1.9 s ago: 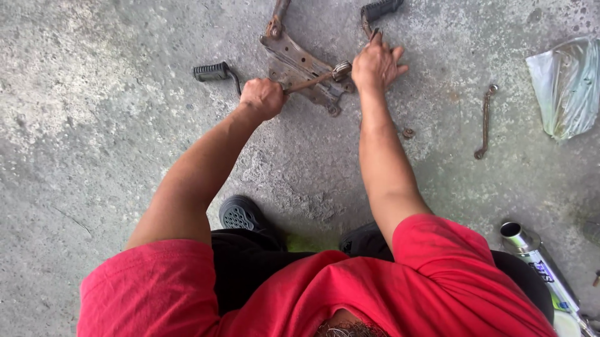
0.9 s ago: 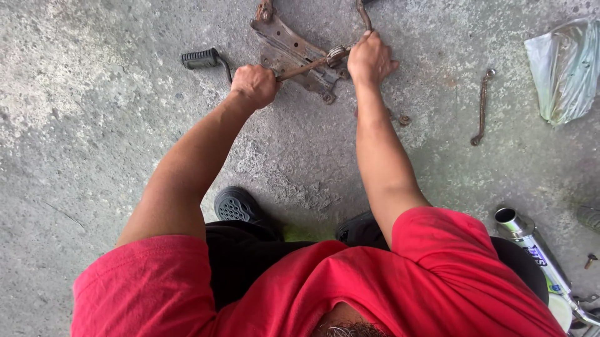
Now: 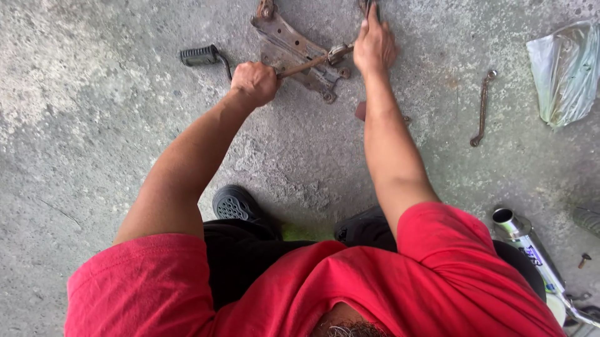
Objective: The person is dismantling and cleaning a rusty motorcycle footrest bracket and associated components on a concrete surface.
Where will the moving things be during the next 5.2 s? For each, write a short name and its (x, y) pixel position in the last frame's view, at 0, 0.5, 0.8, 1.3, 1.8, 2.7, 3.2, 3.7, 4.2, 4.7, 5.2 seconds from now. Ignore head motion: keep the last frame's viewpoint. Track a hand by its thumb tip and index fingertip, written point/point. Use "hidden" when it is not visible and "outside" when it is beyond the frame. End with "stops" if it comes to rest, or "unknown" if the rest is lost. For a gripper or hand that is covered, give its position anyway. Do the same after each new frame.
rusty footrest bar with rubber pegs: (305, 66) (307, 68) (307, 65) (306, 66) (308, 64) (310, 59) (311, 59) (297, 73) (311, 66) (281, 50) (240, 84)
folded blue and red sandpaper: (367, 7) (370, 16) (373, 10) hidden hidden hidden (362, 28) (312, 66) (293, 77) hidden hidden
left hand: (279, 80)/(263, 88) (280, 81)/(265, 89) (281, 82)/(265, 91) (281, 81)/(265, 89) (280, 78)/(265, 87) (281, 78)/(266, 87) (287, 70)/(283, 66) (268, 99)/(251, 92) (269, 93)/(256, 86) (275, 72)/(262, 72) (249, 29)/(250, 53)
right hand: (366, 22)/(377, 7) (368, 21)/(373, 4) (363, 15)/(372, 2) (364, 18)/(366, 23) (370, 11)/(368, 33) (375, 10)/(378, 18) (353, 37)/(353, 29) (310, 84)/(309, 56) (291, 91)/(288, 66) (309, 57)/(301, 34) (310, 37)/(300, 30)

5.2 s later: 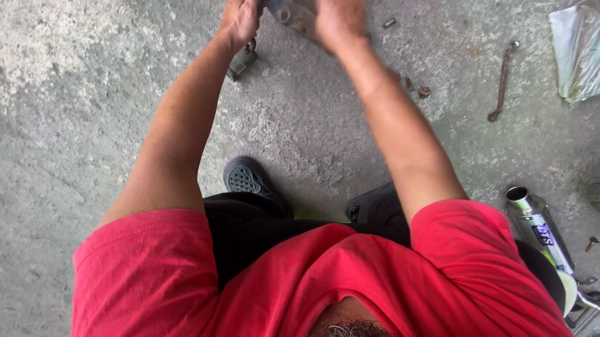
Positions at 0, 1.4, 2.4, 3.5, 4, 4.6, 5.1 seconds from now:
rusty footrest bar with rubber pegs: (246, 51) (244, 8) outside (203, 10) stops
rusty bracket plate with side stand: (302, 15) (302, 15) (302, 15) (307, 28) (293, 34) (297, 31) (302, 37)
folded blue and red sandpaper: hidden outside (333, 28) (334, 42) outside (314, 36) hidden
left hand: outside/(257, 16) outside outside (298, 53)/(280, 7) (296, 55)/(266, 2) (289, 52)/(267, 5) (278, 52)/(271, 6)
right hand: (324, 1)/outside (322, 19)/outside (332, 38)/outside (325, 53)/(324, 25) (294, 16)/outside (308, 71)/(317, 24) (310, 84)/(317, 30)

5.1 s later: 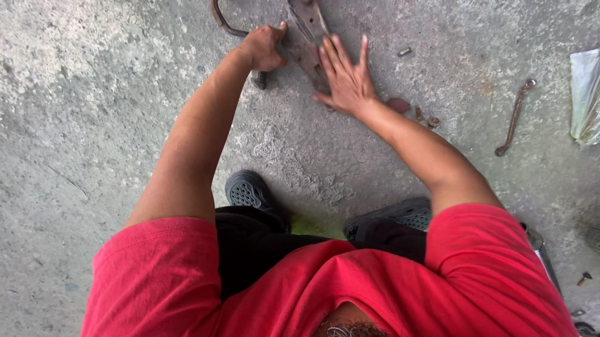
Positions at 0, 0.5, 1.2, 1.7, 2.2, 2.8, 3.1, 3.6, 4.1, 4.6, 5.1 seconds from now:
rusty bracket plate with side stand: (307, 45) (306, 42) (301, 41) (301, 41) (299, 46) (306, 38) (307, 31) (308, 31) (306, 32) (300, 40) (300, 42)
left hand: (284, 60)/(281, 18) (283, 58)/(281, 17) (286, 66)/(278, 22) (285, 63)/(279, 19) (281, 58)/(282, 18) (278, 53)/(274, 8) (278, 48)/(278, 19) (274, 48)/(278, 18) (280, 39)/(276, 16) (276, 47)/(276, 15) (294, 32)/(281, 20)
right hand: (313, 93)/(323, 42) (311, 93)/(321, 44) (302, 79)/(313, 25) (301, 82)/(311, 31) (282, 74)/(293, 23) (290, 100)/(298, 51) (281, 81)/(291, 27) (285, 85)/(293, 34) (284, 74)/(292, 23) (288, 75)/(295, 25) (289, 71)/(296, 26)

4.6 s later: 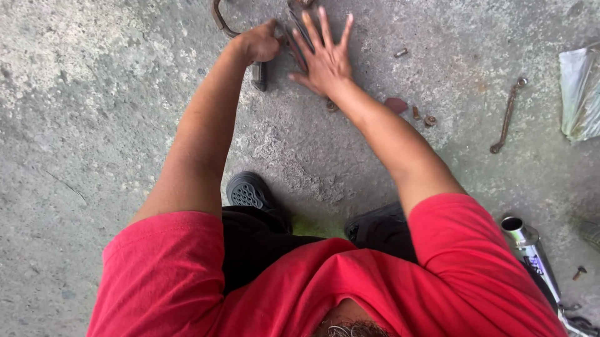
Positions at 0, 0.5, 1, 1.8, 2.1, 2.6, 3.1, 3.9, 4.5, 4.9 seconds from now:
rusty bracket plate with side stand: (300, 45) (300, 47) (297, 43) (319, 59) (313, 56) (307, 66) (312, 55) (331, 39) (323, 37) (323, 36)
folded blue and red sandpaper: hidden hidden hidden (320, 73) hidden hidden hidden hidden hidden (343, 27)
left hand: (276, 51)/(275, 21) (293, 37)/(280, 25) (291, 11)/(287, 17) (315, 22)/(299, 6) (332, 12)/(306, 10) (310, 21)/(285, 33) (304, 13)/(287, 31) (293, 95)/(285, 60) (291, 85)/(280, 66) (292, 90)/(280, 69)
right hand: (288, 79)/(295, 30) (289, 75)/(295, 31) (292, 67)/(294, 32) (310, 103)/(322, 73) (298, 73)/(331, 38) (305, 94)/(343, 70) (297, 75)/(339, 53) (292, 80)/(322, 57) (291, 74)/(324, 56) (315, 38)/(356, 22)

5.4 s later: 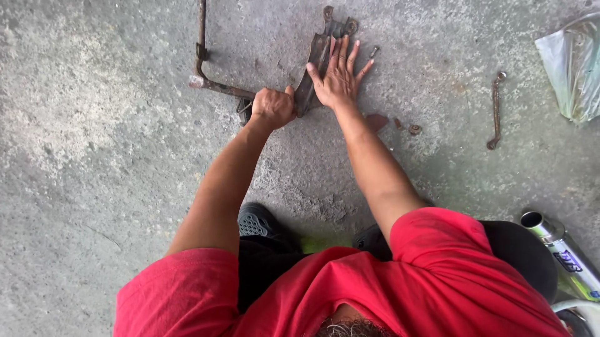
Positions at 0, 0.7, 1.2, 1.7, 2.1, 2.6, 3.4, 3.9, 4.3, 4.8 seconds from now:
rusty bracket plate with side stand: (317, 64) (318, 71) (316, 76) (314, 77) (314, 76) (313, 78) (309, 83) (312, 79) stops
folded blue and red sandpaper: (334, 45) (341, 34) (346, 26) (338, 38) (334, 42) (334, 44) hidden hidden (317, 16) (320, 30)
left hand: (294, 114)/(284, 98) (297, 114)/(287, 96) (296, 114)/(285, 100) (296, 116)/(285, 101) (291, 110)/(285, 99) (290, 107)/(285, 100) (288, 112)/(284, 100) (288, 106)/(286, 98) (290, 110)/(285, 99) (290, 102)/(288, 97)
right hand: (309, 58)/(341, 35) (325, 33)/(361, 10) (324, 40)/(359, 22) (313, 53)/(351, 31) (313, 55)/(347, 34) (314, 55)/(346, 35) (317, 31)/(327, 11) (316, 32)/(318, 10) (315, 29)/(317, 3) (317, 39)/(314, 14)

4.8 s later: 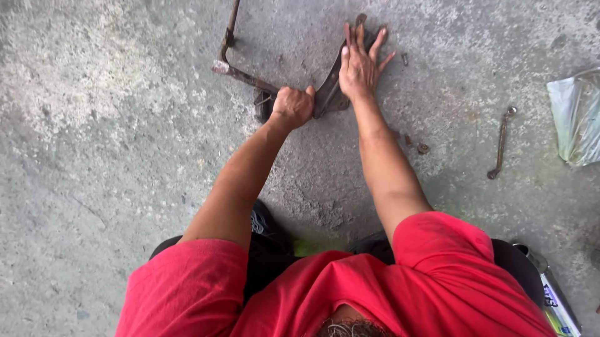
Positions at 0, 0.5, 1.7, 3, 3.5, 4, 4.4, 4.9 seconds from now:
rusty bracket plate with side stand: (334, 81) (333, 79) (341, 64) (333, 77) stops
folded blue and red sandpaper: (349, 34) (347, 37) (338, 57) (349, 45) (347, 63) (352, 47) (345, 59) (355, 42)
right hand: (344, 42)/(345, 17) (348, 45)/(348, 26) (329, 68)/(343, 47) (346, 52)/(357, 31) (338, 63)/(350, 51) (351, 42)/(361, 40) (349, 56)/(352, 57) (355, 42)/(357, 44)

